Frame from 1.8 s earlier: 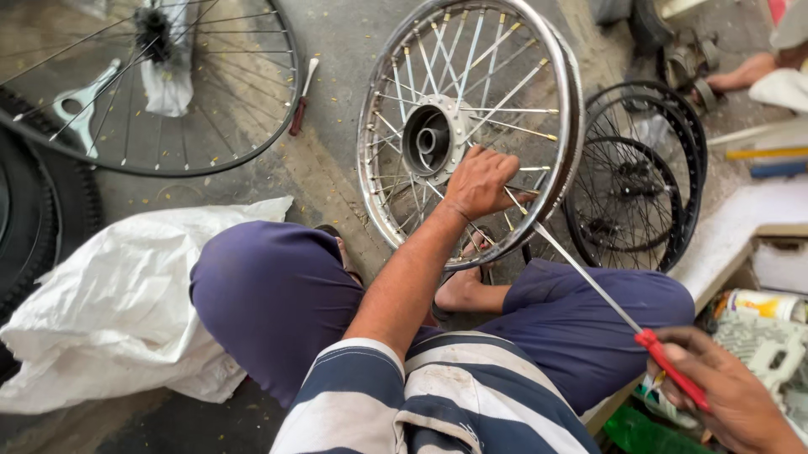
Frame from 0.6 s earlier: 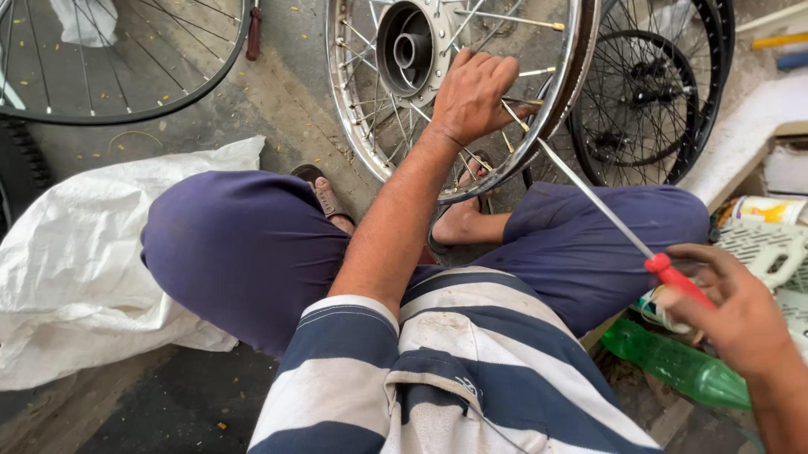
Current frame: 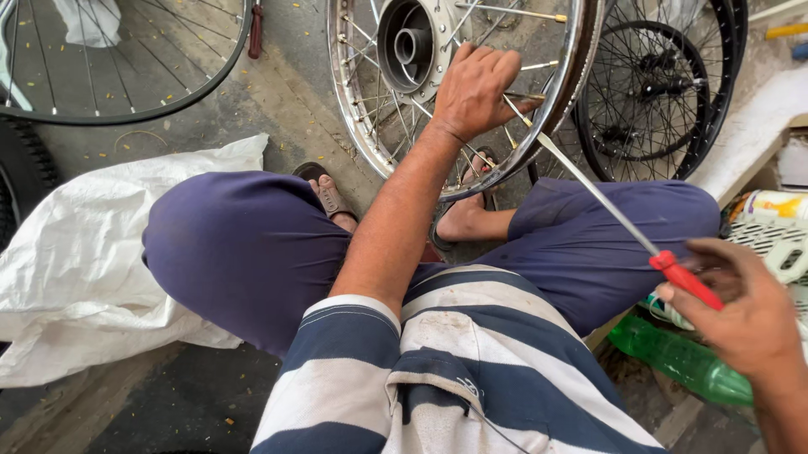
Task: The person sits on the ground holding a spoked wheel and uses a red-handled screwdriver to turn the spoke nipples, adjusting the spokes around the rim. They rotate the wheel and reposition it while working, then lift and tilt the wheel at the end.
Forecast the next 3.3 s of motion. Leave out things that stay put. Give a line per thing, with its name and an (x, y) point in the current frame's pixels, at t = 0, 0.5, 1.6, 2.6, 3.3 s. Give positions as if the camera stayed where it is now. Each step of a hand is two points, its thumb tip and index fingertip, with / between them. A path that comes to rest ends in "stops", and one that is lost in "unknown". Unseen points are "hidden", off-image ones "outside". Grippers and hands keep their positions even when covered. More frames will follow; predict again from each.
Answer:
chrome spoked wheel: (457, 48) (456, 54) (453, 61) (447, 44) (443, 38)
long red-handled screwdriver: (631, 227) (628, 239) (627, 245) (618, 233) outside
left hand: (540, 105)/(508, 75) (542, 111)/(509, 78) (542, 114)/(510, 79) (530, 103)/(497, 75) (487, 117)/(470, 92)
right hand: (678, 280)/(701, 250) (670, 296)/(685, 261) (670, 286)/(675, 269) (663, 284)/(652, 257) (553, 73)/(569, 48)

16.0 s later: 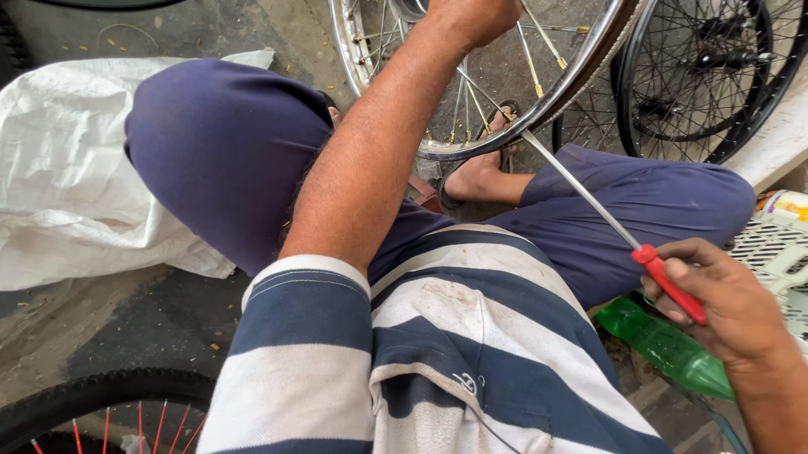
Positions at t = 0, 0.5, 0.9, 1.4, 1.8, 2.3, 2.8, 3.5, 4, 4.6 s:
chrome spoked wheel: hidden (486, 24) (475, 8) outside outside outside outside outside outside outside
long red-handled screwdriver: (615, 226) (618, 224) (613, 213) (642, 213) (622, 184) (623, 183) (622, 189) (648, 183) (639, 184) (660, 175)
right hand: (658, 268)/(663, 254) (653, 281)/(674, 250) (658, 264)/(679, 247) (680, 263)/(702, 244) (654, 246)/(678, 236) (650, 244)/(674, 235) (641, 256)/(675, 227) (677, 250)/(692, 222) (679, 250)/(683, 231) (695, 237)/(709, 215)

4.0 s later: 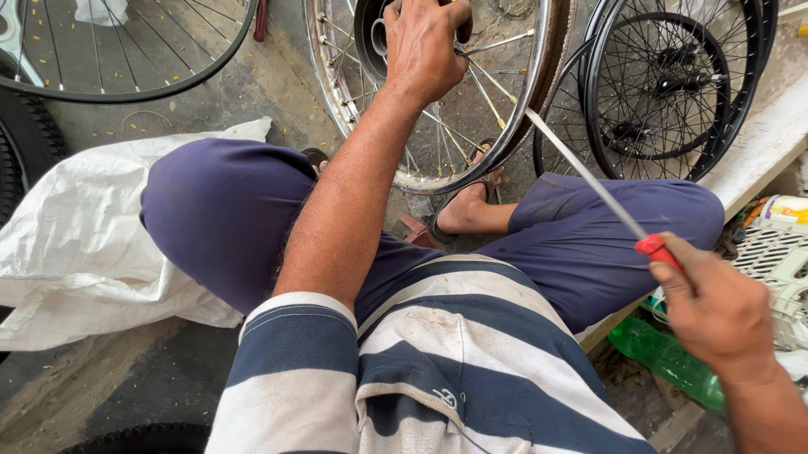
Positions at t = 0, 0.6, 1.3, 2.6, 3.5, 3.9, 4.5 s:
chrome spoked wheel: (433, 40) (443, 20) (444, 27) (443, 35) (436, 16) (429, 1) (436, 14)
long red-handled screwdriver: (614, 206) (634, 196) (633, 203) (633, 189) (622, 197) (635, 190) (619, 183)
left hand: (453, 53)/(461, 32) (456, 48)/(475, 23) (463, 45)/(481, 27) (455, 48)/(470, 27) (445, 42)/outside (434, 36)/outside (421, 34)/outside
right hand: (662, 265)/(662, 246) (677, 251)/(687, 229) (685, 260)/(682, 238) (678, 250)/(696, 231) (657, 259)/(675, 227) (670, 248)/(693, 225) (672, 235)/(691, 215)

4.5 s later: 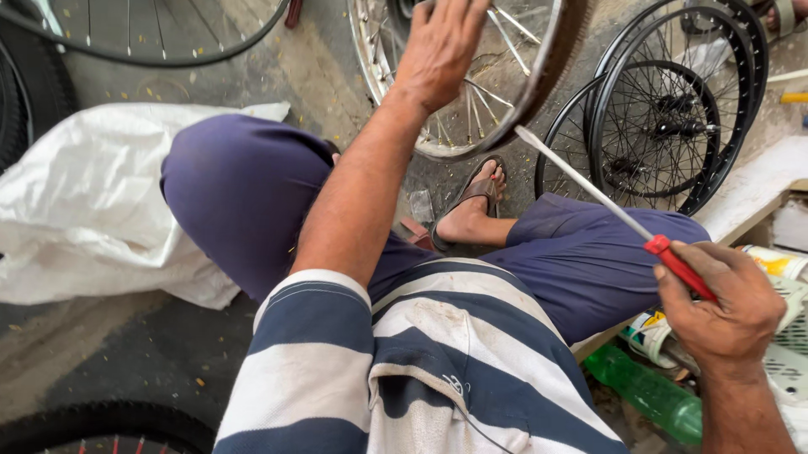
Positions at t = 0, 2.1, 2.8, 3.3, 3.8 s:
chrome spoked wheel: (465, 32) hidden (494, 56) (490, 56) (490, 43)
long red-handled screwdriver: (619, 213) (646, 234) (636, 228) (639, 214) (632, 228)
right hand: (663, 267)/(683, 250) (688, 292)/(711, 259) (681, 279)/(690, 260) (696, 271)/(711, 255) (670, 284)/(702, 245)

